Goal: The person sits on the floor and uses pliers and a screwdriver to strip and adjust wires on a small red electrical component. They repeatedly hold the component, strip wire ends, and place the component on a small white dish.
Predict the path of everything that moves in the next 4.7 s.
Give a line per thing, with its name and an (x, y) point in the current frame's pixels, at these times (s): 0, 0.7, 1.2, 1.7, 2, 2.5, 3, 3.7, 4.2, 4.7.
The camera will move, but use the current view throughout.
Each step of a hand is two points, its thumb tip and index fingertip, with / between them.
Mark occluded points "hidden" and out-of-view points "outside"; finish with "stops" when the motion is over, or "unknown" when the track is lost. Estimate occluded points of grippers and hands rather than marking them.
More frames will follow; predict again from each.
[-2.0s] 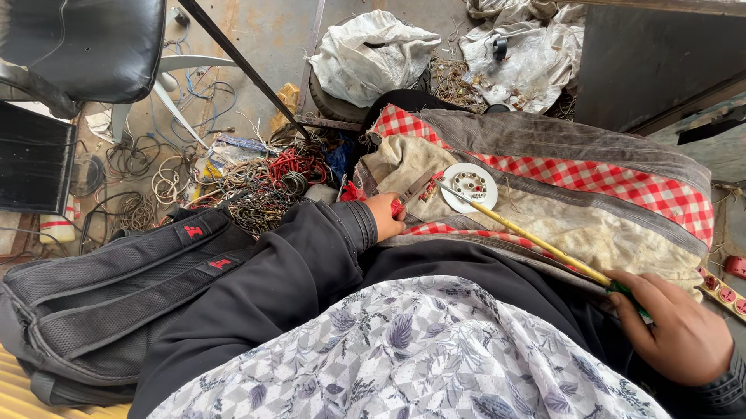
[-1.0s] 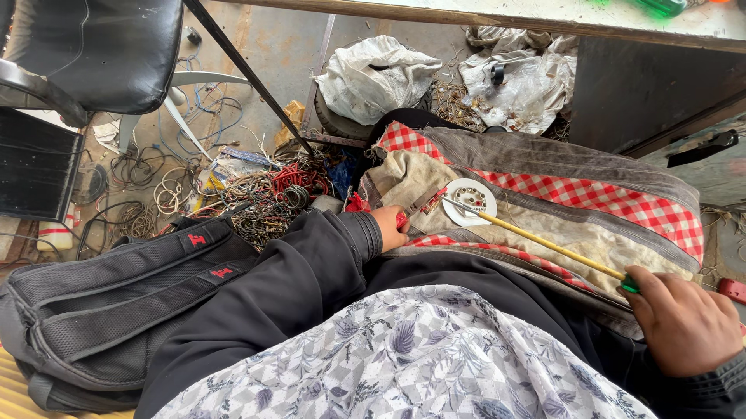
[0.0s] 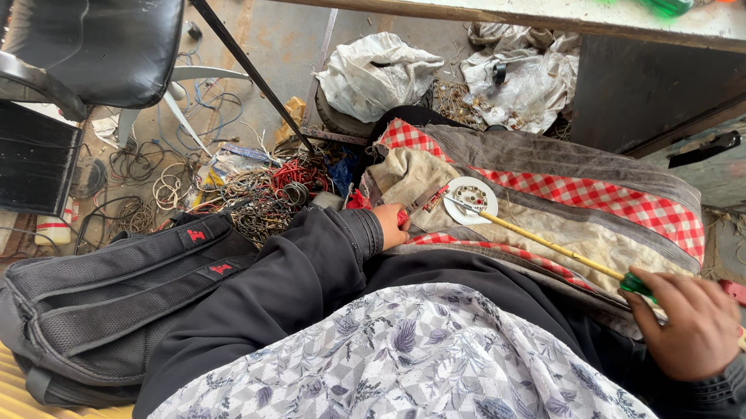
red-handled pliers: (409, 211) (412, 215) (411, 209) (416, 207) (419, 208) (419, 209) (420, 211) (414, 207) (415, 201) (408, 193)
long yellow-shaft screwdriver with green handle: (559, 249) (556, 262) (564, 256) (604, 265) stops
left hand: (406, 235)/(403, 226) (407, 236)/(404, 227) (409, 233)/(404, 222) (419, 235)/(413, 224) (422, 240)/(414, 229) (422, 241)/(413, 232) (424, 241)/(416, 232) (423, 236)/(414, 229) (425, 229)/(416, 223) (426, 213)/(423, 196)
right hand: (623, 288)/(638, 267) (606, 289)/(606, 263) (631, 294)/(629, 278) (441, 197)/(451, 192) (445, 196)/(452, 187) (451, 194)/(455, 185) (450, 198)/(454, 190) (480, 221)/(477, 218) (480, 198)/(483, 192) unknown

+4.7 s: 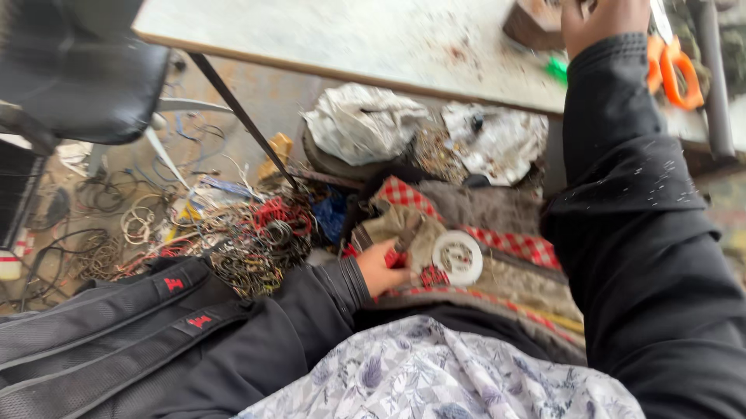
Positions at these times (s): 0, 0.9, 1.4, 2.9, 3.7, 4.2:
white round plastic socket disc: (457, 257) (457, 257) (457, 257) (466, 261) (480, 244) (474, 282)
left hand: (413, 275)/(411, 255) (419, 284)/(414, 271) (416, 276)/(419, 267) (402, 267)/(398, 271) stops

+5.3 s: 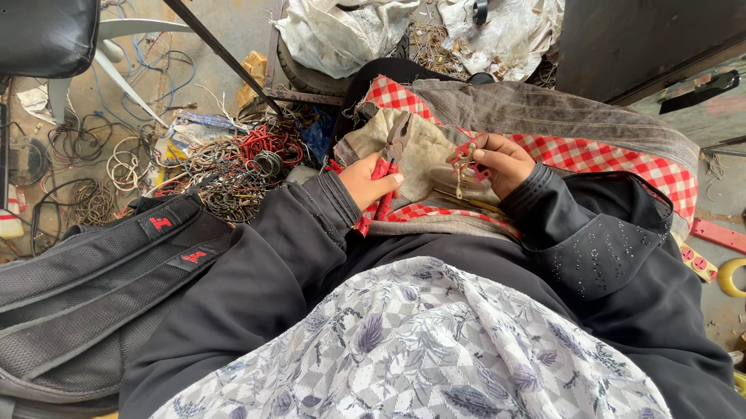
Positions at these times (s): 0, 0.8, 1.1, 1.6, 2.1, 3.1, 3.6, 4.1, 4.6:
red-handled pliers: (385, 166) (388, 166) (389, 170) (384, 167) (395, 168) (381, 157) (387, 160) (384, 165) (394, 183)
small red electrical component with wires: (469, 161) (472, 155) (476, 154) hidden hidden (453, 169) (424, 180) (434, 179) (453, 164)
left hand: (399, 177)/(396, 178) (404, 179)/(402, 176) (402, 184)/(400, 180) (398, 180)/(397, 176) (406, 182)/(405, 179) (399, 172)/(399, 166) (408, 182)/(404, 170) (402, 182)/(402, 173) (403, 209)/(399, 191)
right hand: (473, 152)/(464, 150) (481, 137)/(464, 125) (484, 138)/(465, 129) (600, 309)/(583, 328) outside (471, 168)/(460, 149) (422, 180)/(421, 170) (440, 173)/(436, 163) (459, 160)/(455, 146)

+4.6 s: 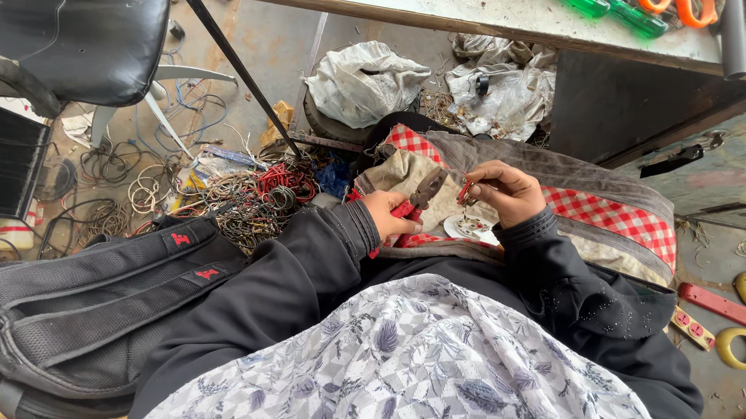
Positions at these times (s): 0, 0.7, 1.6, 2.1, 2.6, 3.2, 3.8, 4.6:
red-handled pliers: (411, 207) (419, 214) (425, 220) (427, 221) (405, 192) (384, 176) (398, 197) (394, 197)
long yellow-shaft screwdriver with green handle: (511, 243) (511, 243) (511, 243) (511, 243) (511, 243) (563, 271) (571, 282) (563, 258)
white round plastic socket disc: (471, 229) (471, 229) (471, 229) (471, 229) (471, 229) (471, 229) (497, 176) (488, 181)
small red electrical component with wires: (466, 193) (456, 196) hidden hidden (442, 131) (412, 109) (441, 143) (435, 147)
left hand: (419, 230)/(415, 216) (425, 235)/(421, 218) (429, 239)/(426, 225) (438, 252)/(427, 235) (424, 214)/(413, 205) (401, 189)/(393, 187) (415, 219)/(406, 210) (413, 217)/(401, 210)
right hand: (472, 189)/(469, 176) (462, 199)/(458, 188) (468, 203)/(463, 191) (465, 204)/(465, 195) (554, 233)/(552, 207) (596, 300)/(601, 280) (645, 333)/(631, 300) (604, 298)/(595, 270)

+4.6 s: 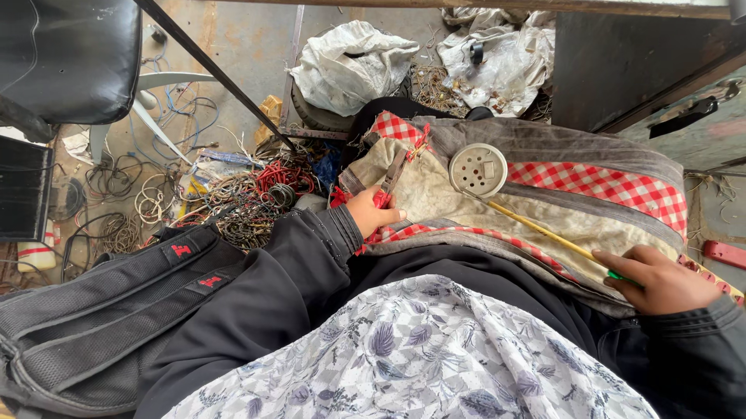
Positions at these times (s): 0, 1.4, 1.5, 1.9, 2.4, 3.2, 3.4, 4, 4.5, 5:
red-handled pliers: (384, 196) (343, 160) (345, 160) (367, 175) (375, 182) stops
long yellow-shaft screwdriver with green handle: (564, 242) (496, 108) (504, 95) (504, 161) (503, 225) (499, 223) (499, 223) (501, 221) (494, 219) (492, 218)
white round plastic socket disc: (478, 171) (488, 151) (477, 167) (470, 203) stops
small red electrical component with wires: (420, 141) (338, 96) (341, 95) (382, 106) (409, 117) (409, 117) (409, 116) (409, 115) (404, 114) (402, 112)
left hand: (404, 215)/(392, 209) (369, 168)/(358, 166) (371, 168)/(361, 167) (392, 187)/(378, 185) (400, 201)/(390, 191) stops
right hand: (610, 280)/(599, 252) (512, 161)/(514, 147) (506, 169)/(510, 157) (521, 205)/(525, 182) (568, 286)/(544, 257) (556, 287)/(546, 254) (558, 286)/(548, 254) (556, 285)/(548, 250) (542, 280)/(535, 245) (537, 280)/(532, 243)

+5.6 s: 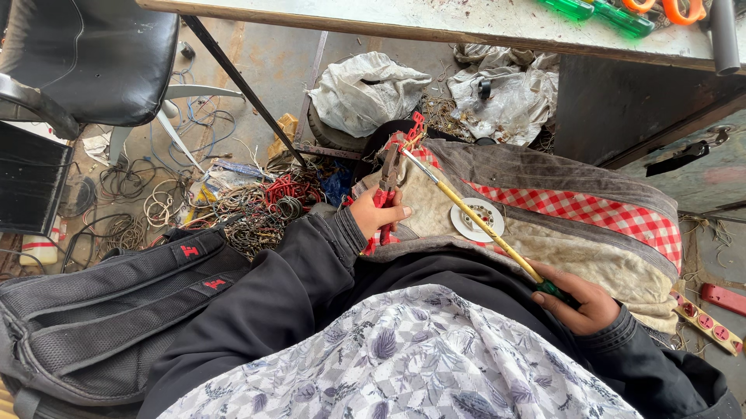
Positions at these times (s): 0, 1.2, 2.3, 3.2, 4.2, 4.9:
red-handled pliers: (385, 194) (388, 198) (423, 233) (433, 234) stops
long yellow-shaft screwdriver with green handle: (495, 237) (511, 242) (499, 126) (506, 127) (504, 131) (491, 132)
small red electrical component with wires: (415, 129) (419, 143) (479, 185) (487, 190) (494, 193) (479, 194)
left hand: (409, 211)/(395, 205) (401, 219)/(396, 209) (439, 251)/(441, 234) (447, 251)/(450, 245) (437, 253)/(433, 237) (439, 254)/(443, 245)
right hand: (536, 299)/(531, 262) (557, 298)/(552, 271) (479, 198)/(478, 188) (488, 205)/(490, 187) (497, 209)/(495, 196) (485, 209)/(483, 194)

